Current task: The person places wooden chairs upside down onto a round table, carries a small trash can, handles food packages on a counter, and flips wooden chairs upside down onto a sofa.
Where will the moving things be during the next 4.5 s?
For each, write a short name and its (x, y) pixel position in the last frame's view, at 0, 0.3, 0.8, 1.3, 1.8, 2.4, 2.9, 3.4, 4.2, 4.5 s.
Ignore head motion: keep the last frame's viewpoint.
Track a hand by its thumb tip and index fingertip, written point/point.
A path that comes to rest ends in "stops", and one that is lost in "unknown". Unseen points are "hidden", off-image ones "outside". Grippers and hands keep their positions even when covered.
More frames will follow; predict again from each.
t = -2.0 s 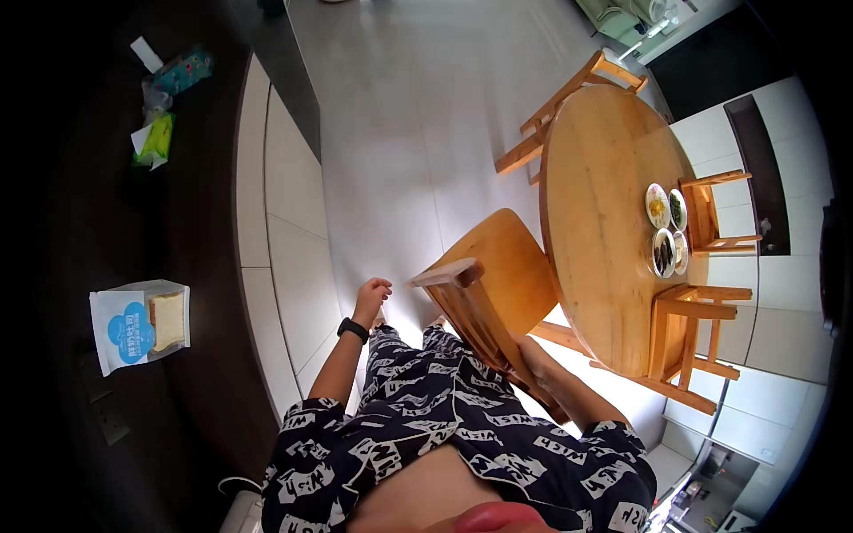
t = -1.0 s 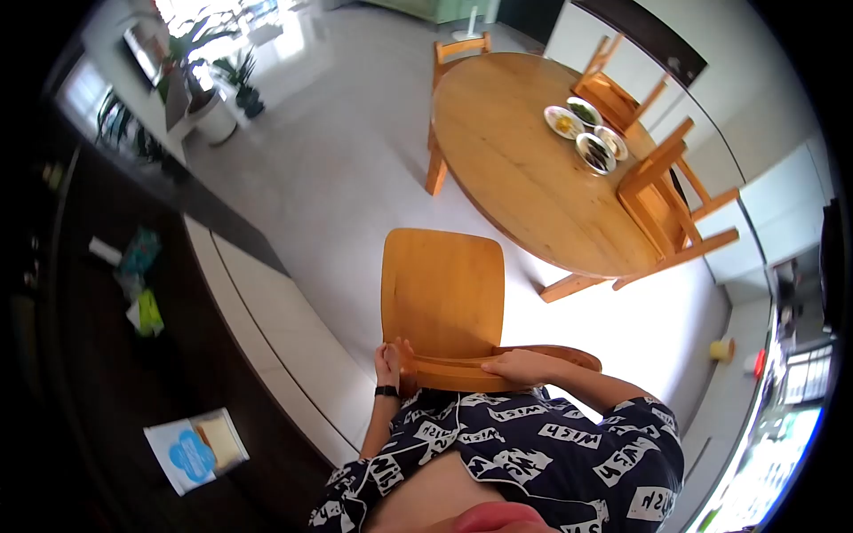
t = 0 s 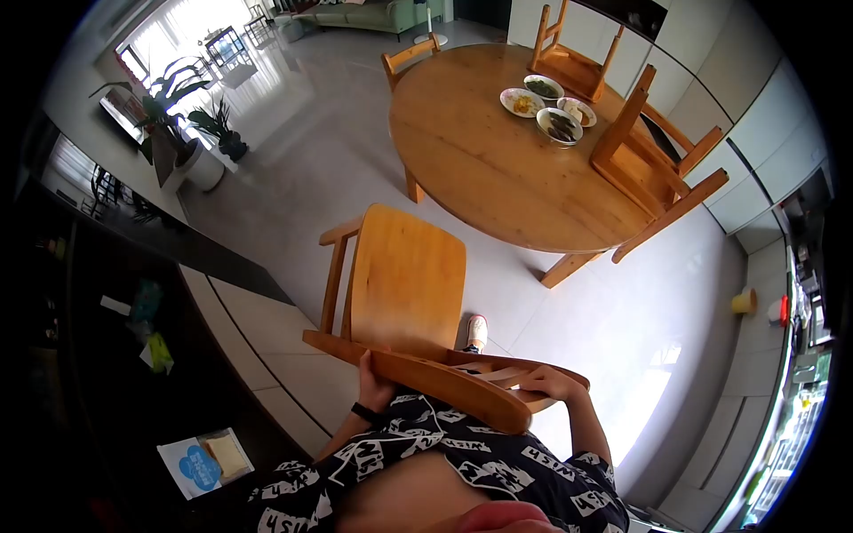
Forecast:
wooden chair: (403, 304) (401, 283) (381, 293) (367, 311) (355, 313) (341, 267) (360, 247) (408, 214) (462, 180) (472, 179)
left hand: (365, 350)/(384, 347) (385, 346)/(407, 348) (398, 347)/(412, 339) (423, 358)/(427, 350) (411, 367)/(422, 359) unknown
right hand: (525, 391)/(522, 389) (538, 378)/(536, 384) (541, 354)/(542, 366) (431, 229)/(422, 212) (330, 234)/(337, 217) (303, 183)/(318, 154) (335, 159)/(353, 128) (444, 148)/(459, 123) (519, 123)/(534, 104) (539, 128)/(550, 109)

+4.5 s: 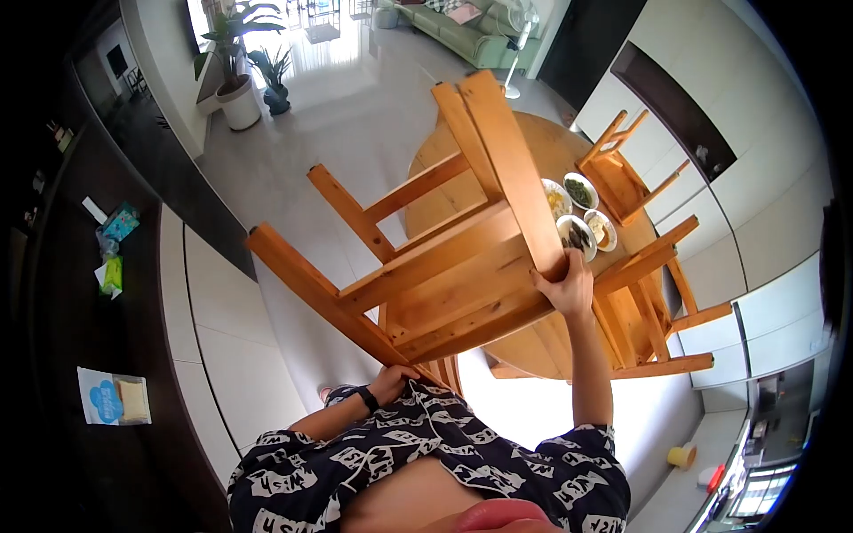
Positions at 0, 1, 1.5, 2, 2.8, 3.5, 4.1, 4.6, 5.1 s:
wooden chair: (446, 282) (462, 277) (460, 282) (465, 285) (482, 274) (481, 269) (484, 271) (482, 268) (512, 237)
left hand: (415, 377)/(416, 365) (427, 360)/(428, 349) (443, 358)/(444, 358) (428, 344)/(436, 343) (387, 245)/(391, 235) (412, 194)/(424, 175) (420, 204)/(428, 187) (415, 209)/(426, 186) (363, 205)/(371, 192)
right hand: (538, 271)/(562, 256) (552, 310)/(566, 302) (553, 305)/(560, 301) (550, 307)/(561, 296) (450, 345)/(495, 328) (464, 335)/(496, 326) (498, 335)/(522, 325) (496, 334)/(520, 320) (475, 344)/(505, 353)

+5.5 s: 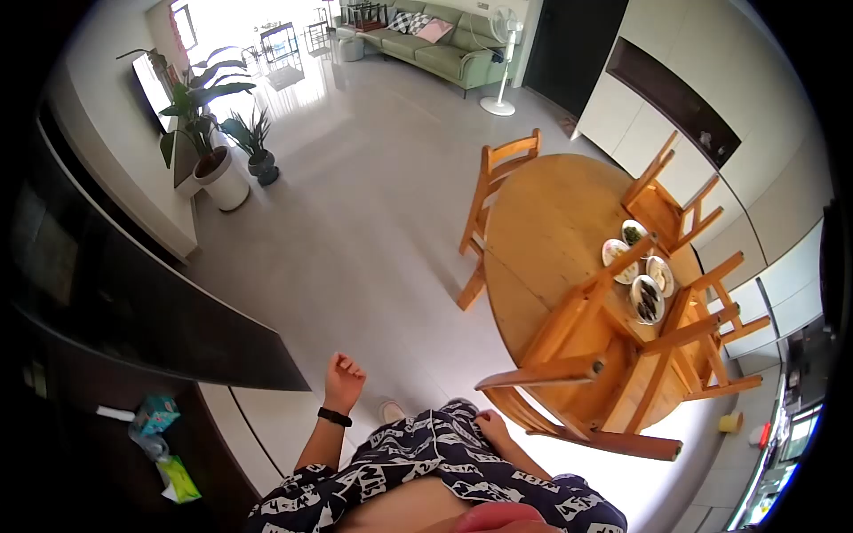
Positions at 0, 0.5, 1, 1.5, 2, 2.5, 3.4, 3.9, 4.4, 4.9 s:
wooden chair: (496, 187) (496, 187) (495, 173) (514, 195) (514, 193) (521, 139) (523, 135) (523, 144) stops
left hand: (338, 353)/(342, 355) (324, 192)/(326, 184) (331, 244)/(326, 252) (379, 92)/(375, 94) (437, 100)/(434, 102) (494, 91)/(492, 92) (537, 99)/(535, 100) (535, 109)/(532, 110) stops
right hand: (477, 419)/(478, 416) (455, 270)/(453, 271) (481, 135)/(482, 137) (519, 165)/(509, 172) (518, 162)/(512, 159) (520, 110)/(514, 106) (513, 112)/(505, 117) (513, 124)/(507, 130) (510, 135)/(502, 139) (503, 138)/(495, 140)

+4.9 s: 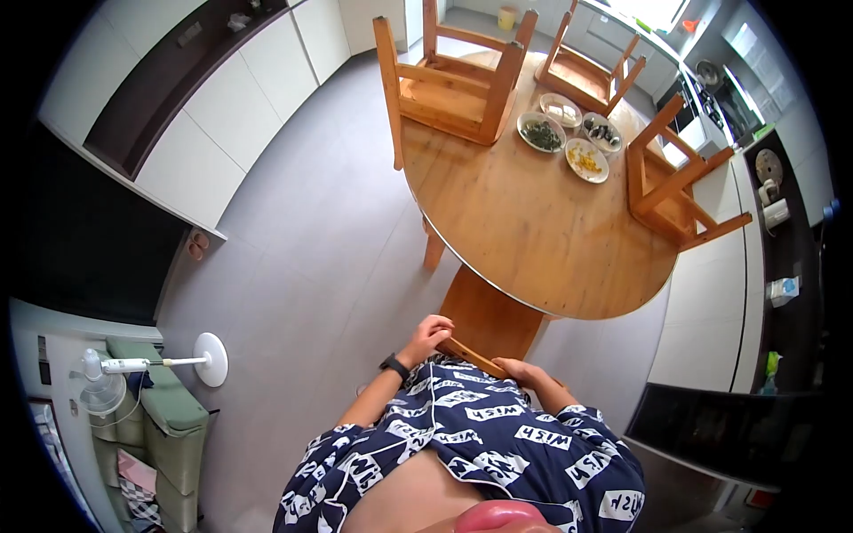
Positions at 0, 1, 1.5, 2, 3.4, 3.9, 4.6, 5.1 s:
wooden chair: (489, 324) (462, 369) (482, 370) (494, 343) (483, 321) stops
left hand: (446, 331)/(450, 330) outside outside unknown
right hand: (496, 362)/(492, 373) (491, 377)/(499, 395) (491, 404)/(498, 416) (500, 420)/(506, 427) (333, 178)/(341, 182) (323, 201)/(326, 210) (362, 47)/(366, 51) (384, 24)/(385, 27)

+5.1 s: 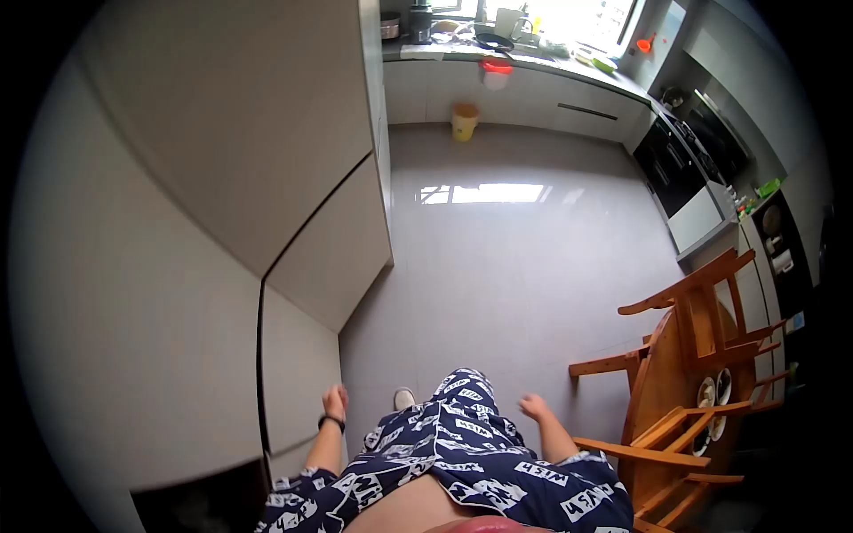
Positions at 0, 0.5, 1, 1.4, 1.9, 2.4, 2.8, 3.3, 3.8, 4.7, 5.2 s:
small yellow trash can with a plastic liner: (464, 123) (464, 123) (464, 123) (464, 123) (464, 123) (456, 123) (438, 151) (431, 218) (422, 397) outside outside
left hand: (335, 384)/(340, 392) (433, 174)/(428, 176) (428, 111)/(427, 113) (421, 86)/(421, 87) (462, 117)/(463, 117) (487, 107)/(491, 109) (524, 145)/(530, 149) (544, 222)/(545, 224) (543, 255)/(545, 250) outside outside
right hand: (520, 404)/(521, 406) (546, 285)/(548, 292) (487, 127)/(488, 130) (518, 125)/(519, 129) (468, 112)/(469, 117) (459, 116)/(461, 118) (452, 133)/(453, 134) (445, 182)/(444, 185) (421, 367)/(419, 366) outside outside

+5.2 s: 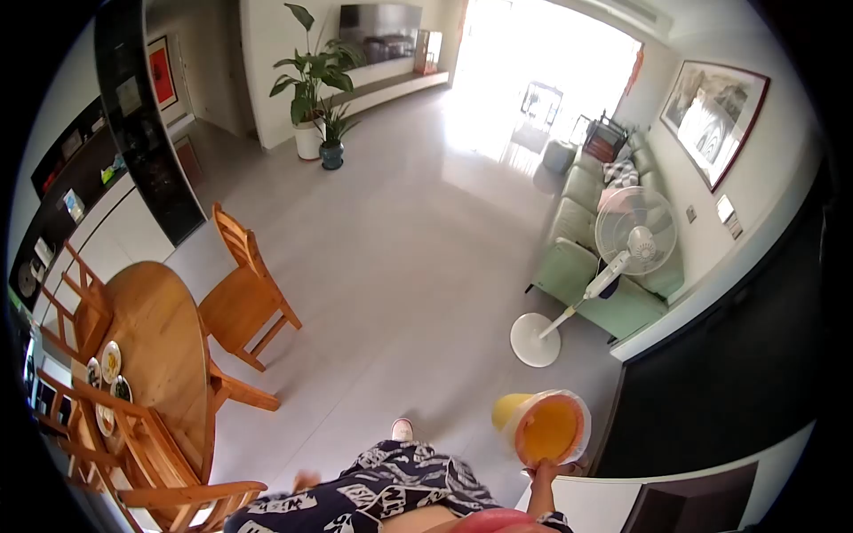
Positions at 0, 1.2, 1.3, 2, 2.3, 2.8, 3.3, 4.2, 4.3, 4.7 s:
small yellow trash can with a plastic liner: (545, 426) (518, 161) (516, 158) (463, 95) (441, 77) (418, 64) (388, 68) (339, 80) stops
left hand: (319, 464)/(316, 462) (401, 176)/(396, 182) (411, 149)/(408, 153) (414, 148)/(414, 151) (407, 132)/(408, 133) (416, 66)/(414, 70) (389, 70)/(389, 70) (342, 77)/(342, 79) stops
right hand: (543, 459)/(548, 456) (523, 170)/(522, 172) (521, 167)/(520, 169) (472, 100)/(471, 101) (449, 80)/(449, 82) (425, 67)/(426, 68) (402, 61)/(403, 64) (412, 69)/(413, 70) stops

